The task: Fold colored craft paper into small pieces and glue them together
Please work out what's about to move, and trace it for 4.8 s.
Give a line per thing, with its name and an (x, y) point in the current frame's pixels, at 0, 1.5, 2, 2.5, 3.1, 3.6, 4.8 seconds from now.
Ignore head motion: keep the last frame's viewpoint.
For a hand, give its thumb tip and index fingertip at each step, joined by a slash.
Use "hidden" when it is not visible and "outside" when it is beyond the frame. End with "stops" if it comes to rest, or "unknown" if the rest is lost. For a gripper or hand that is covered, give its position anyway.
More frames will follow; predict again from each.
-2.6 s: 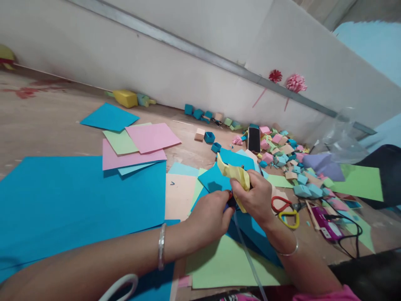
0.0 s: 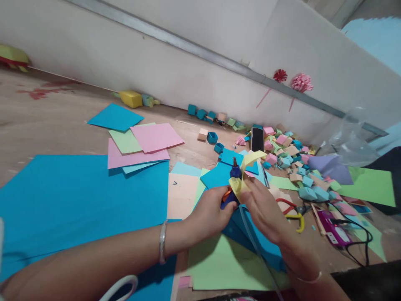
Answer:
blue hot glue gun: (233, 186) (249, 200) (250, 196) (257, 218) (249, 196) (238, 182) (245, 191)
crumpled yellow paper: (245, 173) (239, 169) (245, 174) (252, 179) (256, 177) (269, 171) (248, 168)
left hand: (235, 203)/(236, 204) (250, 222)/(241, 223) (248, 211)/(241, 205) (246, 223)/(248, 231) (247, 208)/(241, 210) (237, 192)/(233, 196) (239, 204)/(237, 200)
right hand: (239, 191)/(235, 179) (253, 174)/(251, 189) unknown

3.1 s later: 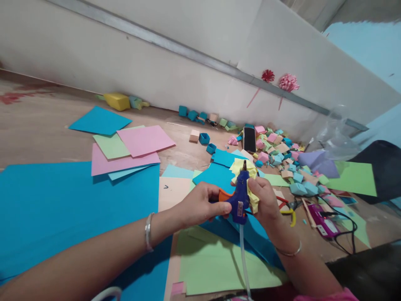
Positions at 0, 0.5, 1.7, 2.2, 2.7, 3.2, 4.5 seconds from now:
blue hot glue gun: (240, 196) (230, 183) (237, 192) (241, 203) (234, 198) (227, 175) (238, 208)
crumpled yellow paper: (247, 177) (260, 170) (239, 169) (241, 181) (246, 177) (234, 190) (248, 176)
left hand: (237, 209)/(233, 211) (228, 194)/(225, 197) (231, 205)/(229, 201) (235, 219)/(229, 215) (228, 208)/(220, 210) (225, 194)/(221, 199) (231, 217)/(222, 218)
right hand: (247, 179)/(238, 188) (246, 178)/(249, 187) (254, 170)/(245, 162) (256, 191)/(237, 184) (242, 181)/(245, 184) (237, 192)/(235, 197) (255, 180)/(252, 186)

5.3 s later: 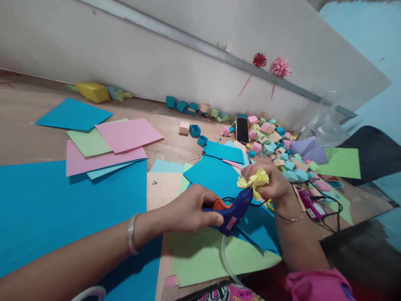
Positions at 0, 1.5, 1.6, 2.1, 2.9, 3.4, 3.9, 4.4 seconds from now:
blue hot glue gun: (236, 212) (228, 184) (224, 181) (217, 179) (216, 181) (219, 186) (220, 180) (218, 176)
crumpled yellow paper: (254, 180) (240, 161) (239, 164) (227, 172) (223, 183) (229, 189) (233, 183) (347, 216)
left hand: (224, 222)/(221, 220) (223, 197)/(222, 197) (222, 193)/(219, 196) (215, 190)/(208, 196) (213, 190)/(203, 197) (218, 196)/(211, 200) (214, 192)/(213, 195) (218, 185)/(213, 192)
right hand: (254, 192)/(253, 186) (240, 169)/(232, 165) (234, 172)/(230, 168) (220, 176)/(227, 182) (216, 182)/(228, 191) (224, 192)/(231, 197) (229, 185)/(230, 185) (348, 206)/(348, 207)

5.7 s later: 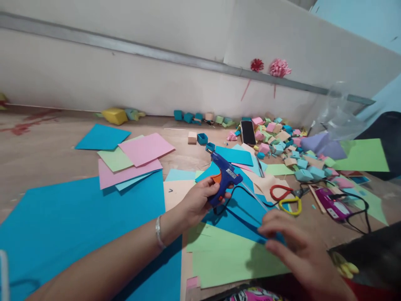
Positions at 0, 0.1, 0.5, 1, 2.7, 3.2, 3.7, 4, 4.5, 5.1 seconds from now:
blue hot glue gun: (224, 174) (226, 176) (236, 185) (242, 186) hidden hidden outside (319, 188) (306, 181) (298, 173)
red and yellow scissors: (287, 199) (287, 199) (287, 199) (287, 199) (287, 199) (321, 201) (289, 134) (248, 158) (231, 170) (229, 178)
left hand: (224, 183)/(226, 180) (227, 183)/(229, 181) (234, 194)/(239, 191) (240, 201)/(243, 197) (281, 224)/(279, 220) (302, 207)/(309, 208) (293, 156)/(290, 138) (240, 179)/(242, 172) (222, 192)/(229, 190) (220, 195)/(228, 196)
right hand: (264, 237)/(258, 231) (250, 236)/(242, 232) (230, 211)/(227, 209) (230, 218)/(228, 213) unknown

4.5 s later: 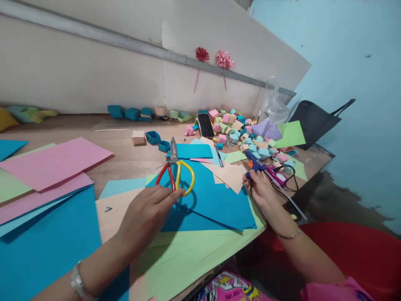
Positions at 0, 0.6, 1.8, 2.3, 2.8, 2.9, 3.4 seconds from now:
blue hot glue gun: (254, 165) (249, 159) (244, 160) stops
red and yellow scissors: (175, 171) (172, 180) (176, 176) (179, 184) (187, 167) (189, 166) (181, 168)
left hand: (173, 197)/(183, 192) (172, 201)/(183, 198) (164, 212)/(183, 202) unknown
right hand: (248, 169)/(248, 175) (245, 164)/(247, 170) (180, 179)/(175, 181) (180, 190)/(174, 197) (189, 177)/(179, 179) (189, 174)/(181, 175) (188, 172)/(183, 172)

